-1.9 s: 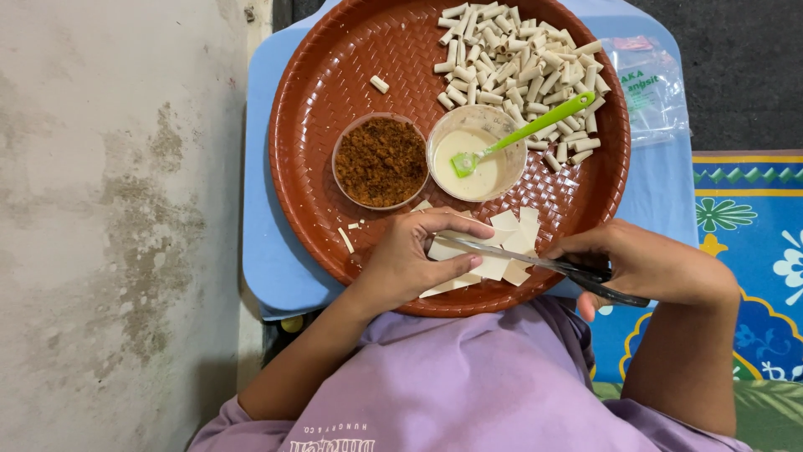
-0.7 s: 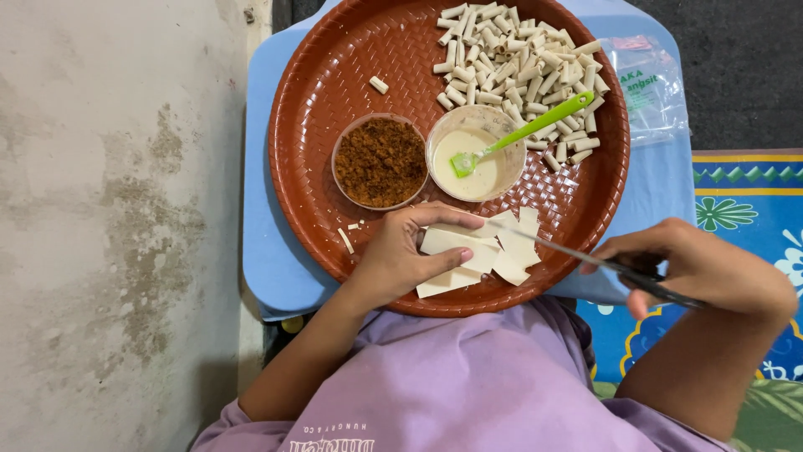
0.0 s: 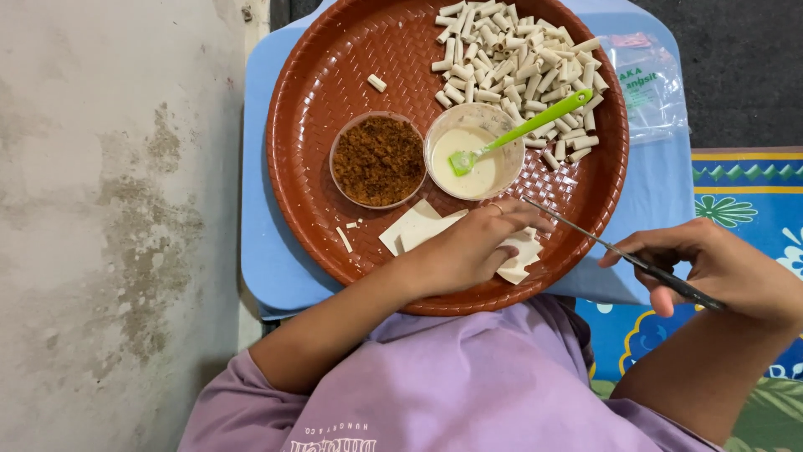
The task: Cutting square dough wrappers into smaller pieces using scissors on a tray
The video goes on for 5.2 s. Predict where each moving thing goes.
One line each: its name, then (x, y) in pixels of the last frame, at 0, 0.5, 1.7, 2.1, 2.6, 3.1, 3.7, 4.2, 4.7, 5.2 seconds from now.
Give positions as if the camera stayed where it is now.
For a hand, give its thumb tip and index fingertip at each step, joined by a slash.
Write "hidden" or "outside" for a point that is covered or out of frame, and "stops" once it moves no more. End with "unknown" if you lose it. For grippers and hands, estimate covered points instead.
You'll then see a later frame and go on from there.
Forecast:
black-handled scissors: (630, 259) (629, 260) (584, 248) (569, 249) (567, 249) (571, 245) (582, 245) (571, 262) (559, 260) (560, 258)
square cream dough wrapper: (434, 232) (434, 232) (434, 232) (434, 232) (451, 252) (452, 253) (454, 231) (448, 226) (456, 229) (457, 231)
left hand: (502, 253)/(545, 235) (481, 277)/(479, 278) (430, 262)/(433, 223) (448, 280)/(437, 227) (444, 283)/(448, 235) (448, 253)/(447, 249) (430, 239)/(450, 198) (450, 244)/(461, 199) (457, 248)/(471, 204) (456, 249)/(473, 204)
right hand: (638, 320)/(609, 273) (642, 318)/(609, 274) (601, 304)/(575, 258) (578, 296)/(570, 270) (579, 298)/(568, 268) (585, 295)/(564, 263) (597, 303)/(568, 253) (599, 338)/(556, 269) (589, 337)/(557, 270) (585, 324)/(559, 272)

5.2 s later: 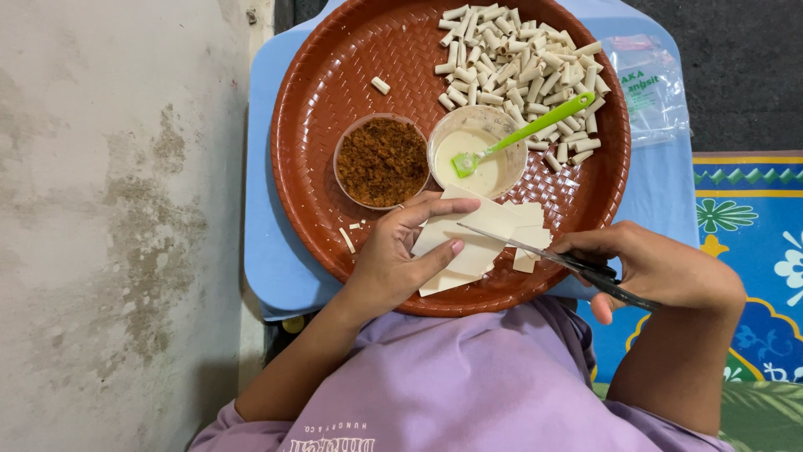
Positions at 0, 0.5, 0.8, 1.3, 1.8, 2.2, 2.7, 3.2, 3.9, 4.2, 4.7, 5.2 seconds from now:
black-handled scissors: (561, 260) (562, 260) (560, 261) (554, 262) (552, 262) (603, 256) (607, 243) (577, 255) (555, 265) stops
square cream dough wrapper: (463, 234) (465, 236) (467, 238) (469, 240) (473, 245) (487, 265) (470, 247) (446, 227) (456, 235) (457, 235) (462, 239) (468, 244)
left hand: (458, 251)/(475, 206) (458, 251)/(475, 207) (461, 255)/(479, 211) (462, 258)/(481, 213) (468, 262)/(488, 218) (483, 273)/(507, 231) (475, 244)/(462, 241) (451, 240)/(451, 204) (463, 252)/(474, 216) (464, 252)/(475, 216) (466, 256)/(478, 218) (472, 260)/(485, 222)
right hand: (586, 326)/(560, 274) (595, 324)/(556, 276) (583, 326)/(557, 277) (568, 316)/(554, 278) (566, 319)/(554, 280) (617, 315)/(588, 267) (615, 296)/(590, 239) (598, 325)/(567, 258) (578, 330)/(548, 276) (576, 328)/(550, 279) (577, 328)/(547, 280) (569, 327)/(546, 278)

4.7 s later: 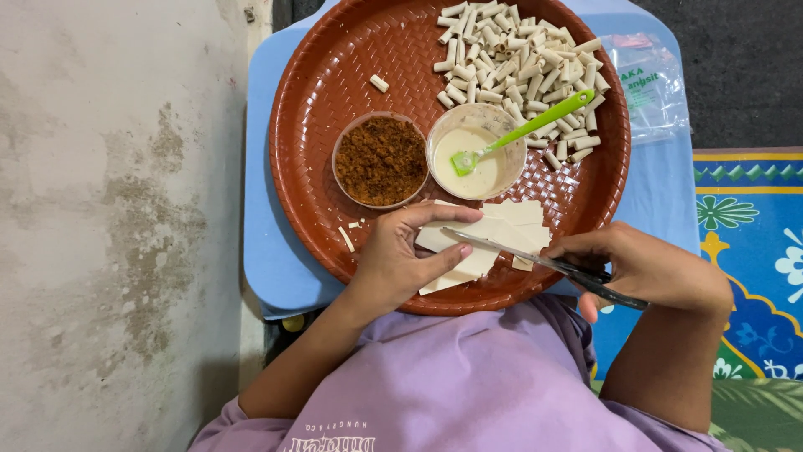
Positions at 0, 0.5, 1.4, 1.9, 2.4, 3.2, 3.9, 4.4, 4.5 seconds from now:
black-handled scissors: (551, 264) (549, 263) (580, 259) (604, 259) (598, 258) (594, 258) (589, 254) (583, 259) (581, 259)
square cream dough wrapper: (460, 237) (466, 243) (454, 232) (504, 226) (517, 231) stops
square cream dough wrapper: (448, 279) (448, 279) (448, 279) (448, 279) (448, 279) (449, 250) (450, 223) (460, 230) (460, 234)
left hand: (465, 255)/(476, 217) (471, 258)/(484, 221) (468, 246)/(472, 207) (496, 263)/(534, 233) (432, 263)/(429, 223) (430, 253)/(430, 232) (417, 225)/(413, 201) (444, 245)/(463, 203) (452, 246)/(468, 209)
right hand: (577, 326)/(547, 278) (569, 325)/(546, 277) (601, 318)/(571, 275) (619, 305)/(591, 268) (621, 308)/(582, 265) (617, 310)/(582, 266) (602, 315)/(576, 261) (607, 324)/(572, 275) (607, 323)/(571, 272)

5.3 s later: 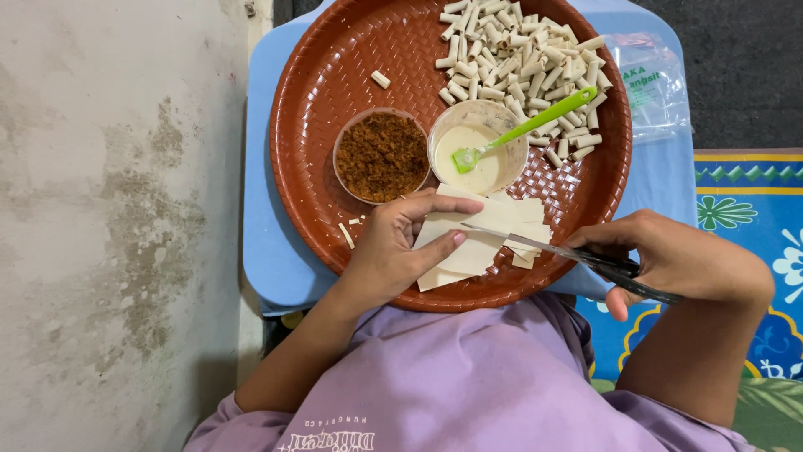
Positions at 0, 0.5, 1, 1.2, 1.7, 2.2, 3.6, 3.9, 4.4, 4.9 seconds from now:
black-handled scissors: (573, 255) (574, 255) (572, 257) (568, 257) (561, 258) (556, 260) (593, 239) (578, 253) (576, 263) (567, 263)
square cream dough wrapper: (462, 231) (463, 232) (467, 231) (472, 233) (479, 237) (484, 242) (456, 223) (458, 222) (459, 222) (469, 228)
left hand: (462, 243)/(476, 209) (461, 244)/(477, 211) (461, 246)/(477, 213) (464, 249)/(483, 218) (470, 252)/(488, 220) (473, 255)/(493, 223) (457, 224)/(458, 210) (458, 235)/(464, 201) (464, 240)/(467, 215) (471, 248)/(476, 221)
right hand: (605, 334)/(570, 268) (604, 329)/(571, 269) (613, 296)/(564, 269) (602, 320)/(566, 267) (590, 324)/(560, 273) (577, 318)/(558, 270) (603, 304)/(587, 241) (599, 321)/(572, 263) (598, 322)/(564, 276) (598, 318)/(556, 277)

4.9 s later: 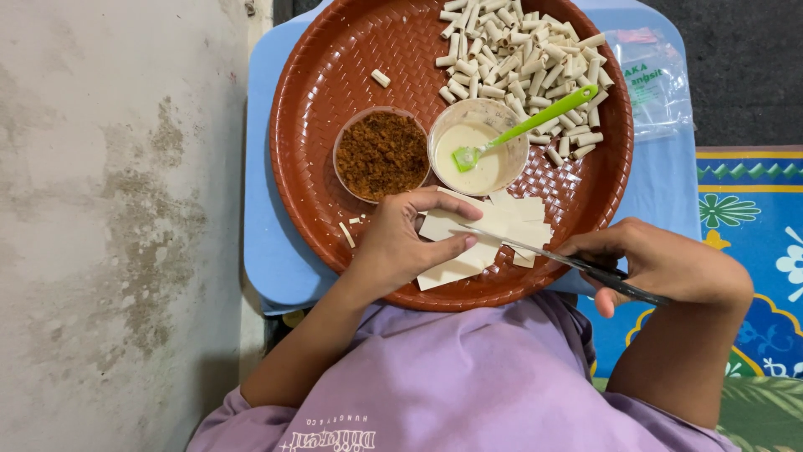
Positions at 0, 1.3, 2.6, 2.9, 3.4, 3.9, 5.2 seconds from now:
black-handled scissors: (568, 261) (553, 260) (592, 257) (615, 252) (612, 251) (613, 252) (581, 241)
square cream dough wrapper: (464, 227) (473, 233) (462, 228) (493, 238) (507, 231) (508, 232) (513, 226)
left hand: (471, 247)/(476, 220) (478, 254)/(486, 225) (462, 239)/(477, 212) (473, 244)/(510, 225) (484, 237)/(509, 229) (483, 229)/(500, 220) (439, 270)/(442, 226)
right hand: (599, 317)/(557, 276) (574, 318)/(554, 276) (615, 321)/(584, 270) (634, 310)/(602, 265) (622, 305)/(598, 263) (627, 306)/(600, 262) (592, 291)/(574, 258)

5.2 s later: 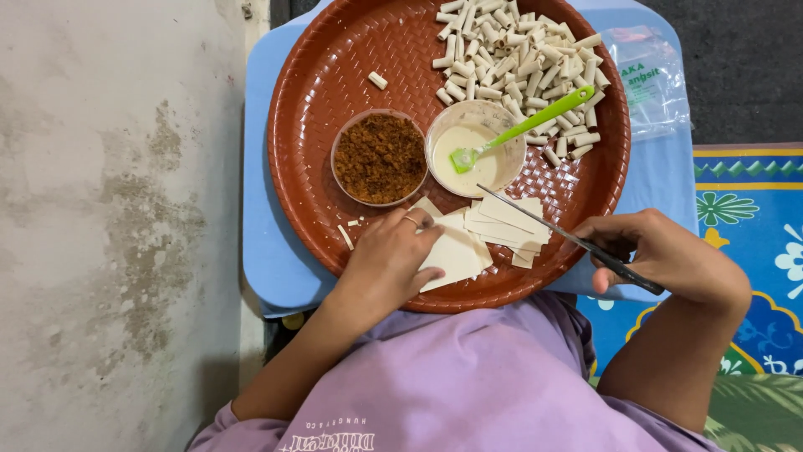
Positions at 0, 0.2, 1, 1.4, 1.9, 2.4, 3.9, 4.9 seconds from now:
black-handled scissors: (577, 241) (576, 241) (576, 240) (582, 239) (580, 254) (571, 256) (566, 255) (559, 254)
square cream dough wrapper: (453, 255) (453, 255) (456, 254) (454, 220) (447, 216) (454, 226) (462, 233) (469, 237)
left hand: (435, 271)/(439, 228) (442, 283)/(443, 232) (444, 254)/(442, 249) (422, 216)/(423, 205) (421, 234)/(443, 186) (453, 238)/(467, 199) (454, 247)/(474, 208) (461, 252)/(484, 214)
right hand: (588, 292)/(571, 258) (590, 292)/(570, 258) (589, 291)/(566, 252) (597, 293)/(569, 246) (609, 307)/(570, 272) (599, 316)/(562, 271) (599, 329)/(562, 266) (587, 317)/(559, 265)

